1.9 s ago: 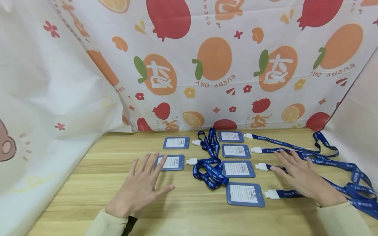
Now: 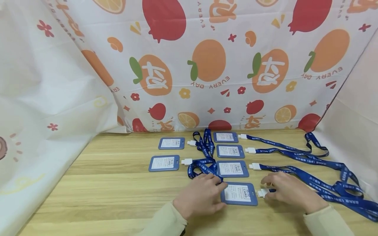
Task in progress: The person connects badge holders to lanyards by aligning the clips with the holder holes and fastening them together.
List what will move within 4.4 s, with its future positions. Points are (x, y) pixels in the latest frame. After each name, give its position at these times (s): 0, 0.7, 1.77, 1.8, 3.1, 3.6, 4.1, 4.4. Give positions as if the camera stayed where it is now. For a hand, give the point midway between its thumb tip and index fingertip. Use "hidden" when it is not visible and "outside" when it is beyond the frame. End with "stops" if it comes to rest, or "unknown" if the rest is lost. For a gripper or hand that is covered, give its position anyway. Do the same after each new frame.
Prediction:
left hand: (217, 196) (230, 204) (224, 201) (224, 200) (219, 196) stops

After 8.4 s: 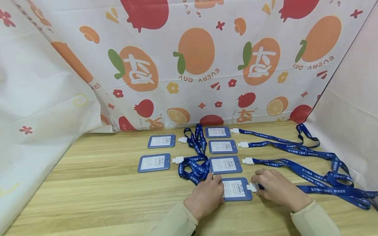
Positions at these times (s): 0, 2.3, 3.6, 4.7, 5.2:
left hand: (213, 195) (213, 195) (217, 180) (214, 170) (214, 168)
right hand: (244, 190) (243, 190) (243, 181) (240, 163) (237, 163)

